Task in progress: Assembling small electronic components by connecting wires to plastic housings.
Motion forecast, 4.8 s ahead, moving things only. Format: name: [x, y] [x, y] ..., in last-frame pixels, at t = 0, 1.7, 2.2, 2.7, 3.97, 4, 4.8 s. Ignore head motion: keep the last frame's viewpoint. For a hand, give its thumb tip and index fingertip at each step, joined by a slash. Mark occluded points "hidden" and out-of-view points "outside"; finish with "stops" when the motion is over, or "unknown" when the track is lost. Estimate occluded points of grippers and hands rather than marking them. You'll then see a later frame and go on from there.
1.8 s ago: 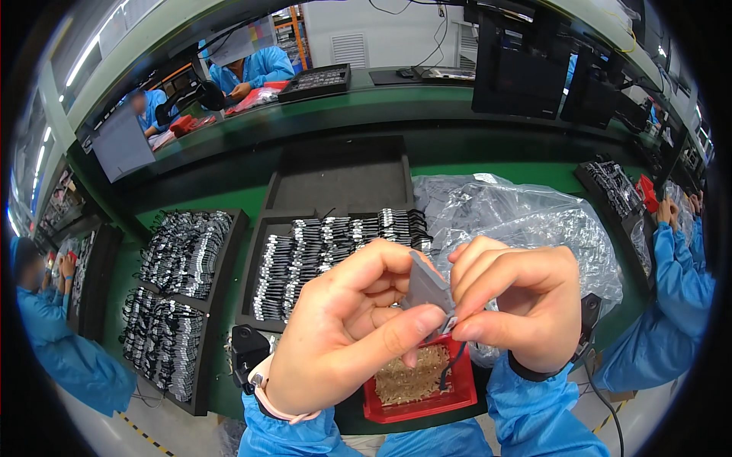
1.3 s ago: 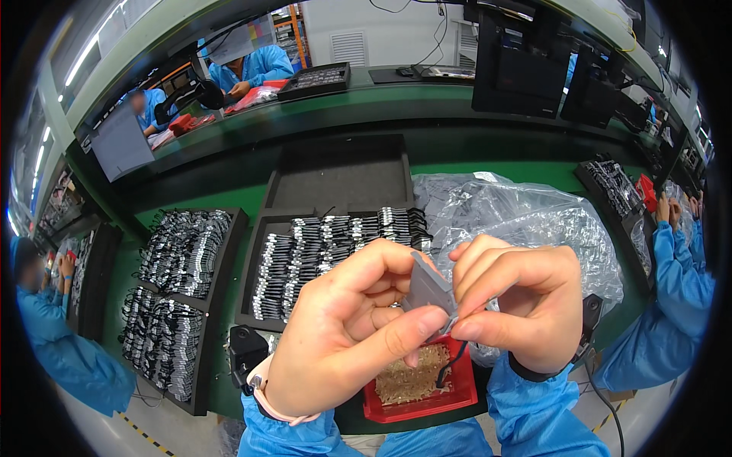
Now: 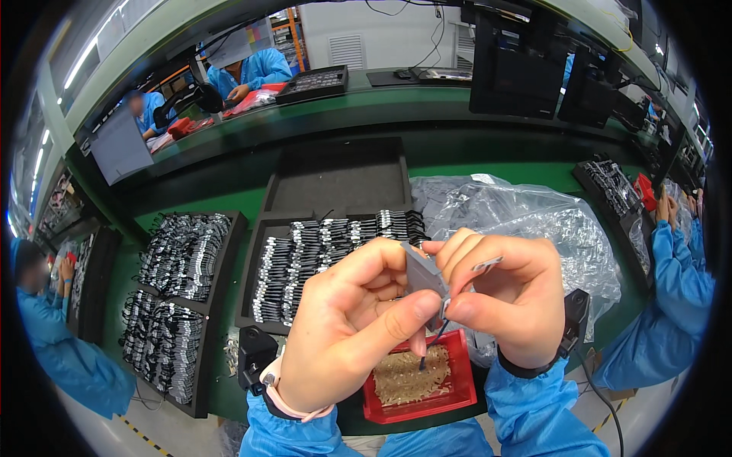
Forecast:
gray plastic housing plate: [424, 280] [475, 257] [470, 311] [469, 319] [438, 334] [439, 334] [440, 348]
black flex cable with connector strip: [444, 316] [440, 233] [426, 258] [429, 271] [417, 287] [418, 286] [428, 281]
left hand: [430, 302]/[434, 266] [426, 303]/[447, 250] [414, 295]/[424, 267] [402, 285]/[412, 266] [386, 281]/[398, 269] [387, 282]/[400, 270] [394, 307]/[407, 283]
right hand: [440, 315]/[447, 292] [443, 295]/[462, 214] [472, 345]/[440, 263] [458, 358]/[443, 275] [430, 360]/[429, 292] [431, 360]/[430, 293] [442, 380]/[430, 306]

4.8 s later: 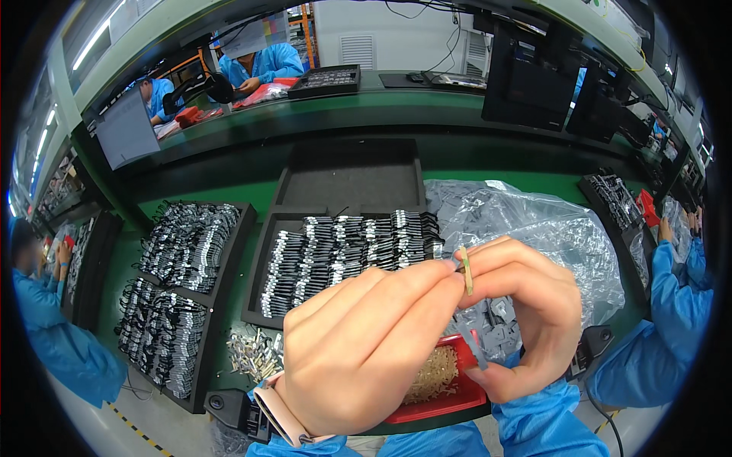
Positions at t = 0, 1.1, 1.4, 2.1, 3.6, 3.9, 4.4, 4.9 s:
gray plastic housing plate: [472, 343] [482, 336] [478, 340] [494, 331] [496, 331] [497, 295] [498, 276] [496, 278]
black flex cable with connector strip: [464, 276] [454, 284] [453, 284] [460, 292] [453, 306] [461, 268] [463, 251] [459, 250]
left hand: [430, 302]/[448, 278] [432, 288]/[443, 275] [426, 283]/[443, 268] [403, 277]/[419, 258] [385, 293]/[405, 276] [421, 296]/[451, 284] [420, 287]/[449, 269] [423, 280]/[450, 266]
right hand: [472, 374]/[465, 301] [474, 373]/[474, 298] [467, 376]/[470, 305] [487, 374]/[481, 289] [497, 367]/[474, 295] [501, 334]/[481, 251] [499, 308]/[477, 240] [511, 300]/[473, 242]

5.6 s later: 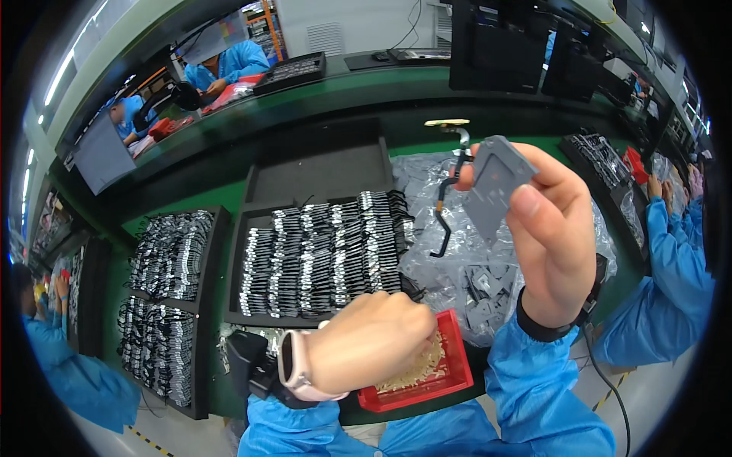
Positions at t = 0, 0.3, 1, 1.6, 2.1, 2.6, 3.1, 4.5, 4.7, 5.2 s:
gray plastic housing plate: [496, 185] [490, 191] [482, 228] [441, 282] [373, 270] [390, 273] [407, 270] [362, 281] [353, 283] [360, 283]
black flex cable with connector strip: [447, 185] [443, 191] [436, 199] [465, 278] [406, 294] [439, 270] [437, 253] [378, 267] [371, 271] [363, 265]
left hand: [418, 338]/[417, 331] [416, 340]/[419, 339] [436, 326]/[435, 322] [407, 299]/[430, 294] [358, 274]/[344, 255] [377, 293]/[366, 268] [392, 288]/[376, 270] [392, 286]/[371, 268] [375, 284]/[361, 261] [390, 294]/[362, 262]
right hand: [521, 189]/[476, 151] [519, 202]/[471, 153] [476, 282]/[470, 172] [404, 313]/[454, 254] [458, 280]/[445, 224] [427, 304]/[421, 266] [434, 285]/[437, 260] [395, 303]/[406, 279] [379, 303]/[393, 278] [397, 306]/[408, 281]

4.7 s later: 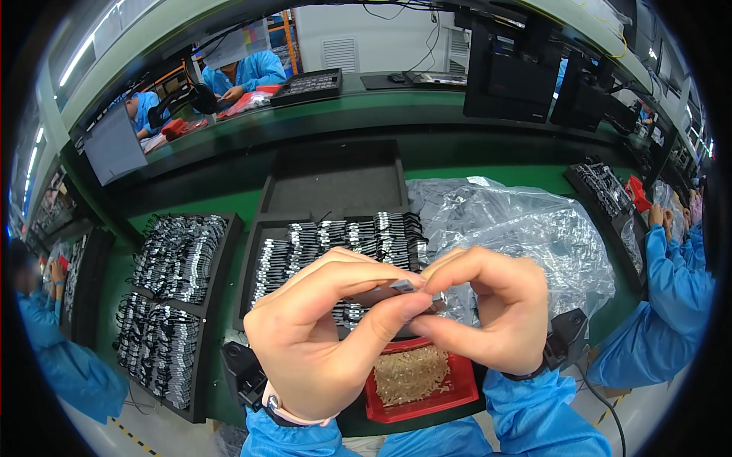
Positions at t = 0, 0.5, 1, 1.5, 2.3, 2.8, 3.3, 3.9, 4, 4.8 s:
gray plastic housing plate: [391, 296] [397, 297] [427, 281] [409, 296] [462, 275] [466, 279] [460, 333] [529, 253] [518, 249] [473, 295]
black flex cable with connector strip: [409, 286] [402, 279] [441, 277] [422, 286] [458, 304] [455, 299] [486, 292] [520, 281] [506, 275] hidden
left hand: [415, 297]/[404, 276] [428, 307]/[405, 276] [409, 294]/[385, 266] [413, 301]/[406, 259] [423, 289]/[418, 267] [425, 305]/[432, 282] [405, 289]/[410, 275] [429, 350]/[426, 348] [430, 350]/[424, 345] [436, 304]/[438, 287]
right hand: [413, 316]/[427, 292] [428, 319]/[440, 296] [445, 297]/[458, 263] [443, 291]/[455, 238] [459, 285]/[459, 264] [458, 287]/[456, 270] [461, 337]/[452, 322] [540, 254]/[527, 249] [526, 253]/[516, 246] [452, 308]/[459, 282]

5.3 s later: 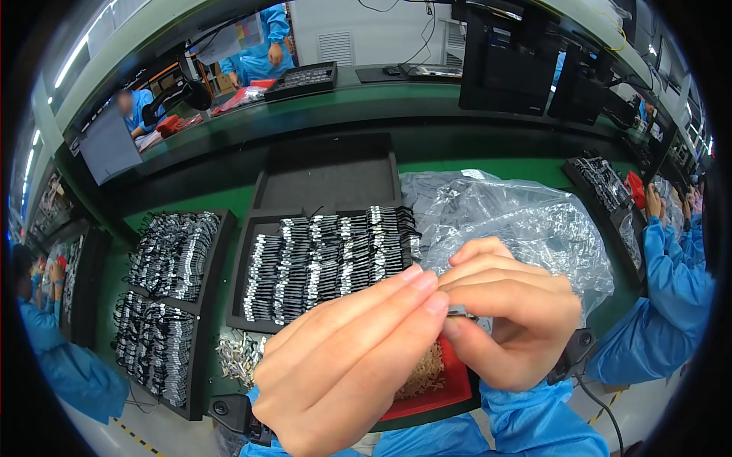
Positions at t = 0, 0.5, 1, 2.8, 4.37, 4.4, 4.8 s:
gray plastic housing plate: [457, 312] [453, 320] [445, 329] [445, 304] [451, 331] [442, 327] hidden
black flex cable with connector strip: hidden hidden hidden [450, 295] [423, 292] [402, 295] [245, 236]
left hand: [417, 311]/[422, 294] [422, 314]/[422, 297] [409, 324]/[419, 311] [412, 316]/[417, 284] [391, 347]/[414, 323] [384, 347]/[406, 322] [234, 249]/[233, 239]
right hand: [443, 324]/[441, 301] [446, 324]/[437, 309] [451, 313]/[437, 314] [443, 299]/[444, 289] [435, 288]/[415, 295] [430, 285]/[409, 294] [517, 228]/[490, 202]

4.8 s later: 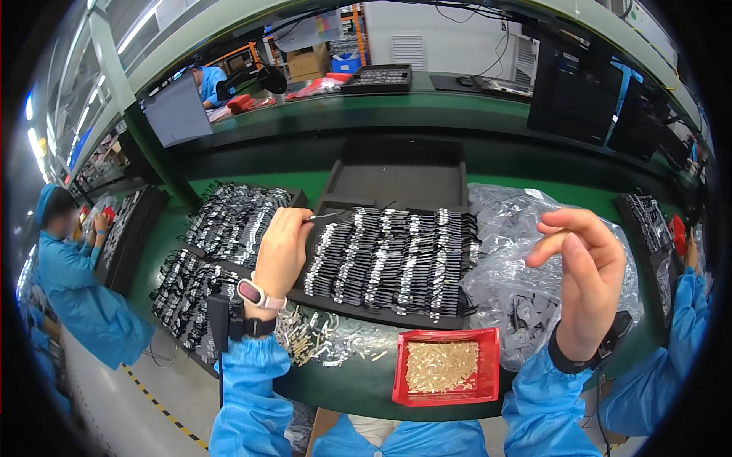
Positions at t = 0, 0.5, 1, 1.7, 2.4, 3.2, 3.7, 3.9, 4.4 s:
black flex cable with connector strip: [320, 216] [330, 208] [338, 212] [348, 214] hidden hidden hidden hidden hidden
left hand: [307, 226]/[309, 217] [318, 211]/[319, 207] [322, 219]/[329, 213] [346, 217]/[344, 213] [341, 227]/[346, 219] [315, 278]/[319, 268] [300, 348]/[299, 336] [308, 345]/[308, 334] [342, 336]/[343, 329]
right hand: [566, 240]/[548, 216] [563, 260]/[543, 244] [556, 267]/[537, 250] [541, 274]/[525, 259] [528, 279]/[515, 265] [555, 269]/[538, 256] [575, 285]/[552, 271] [578, 289]/[555, 275] [582, 296]/[560, 280]

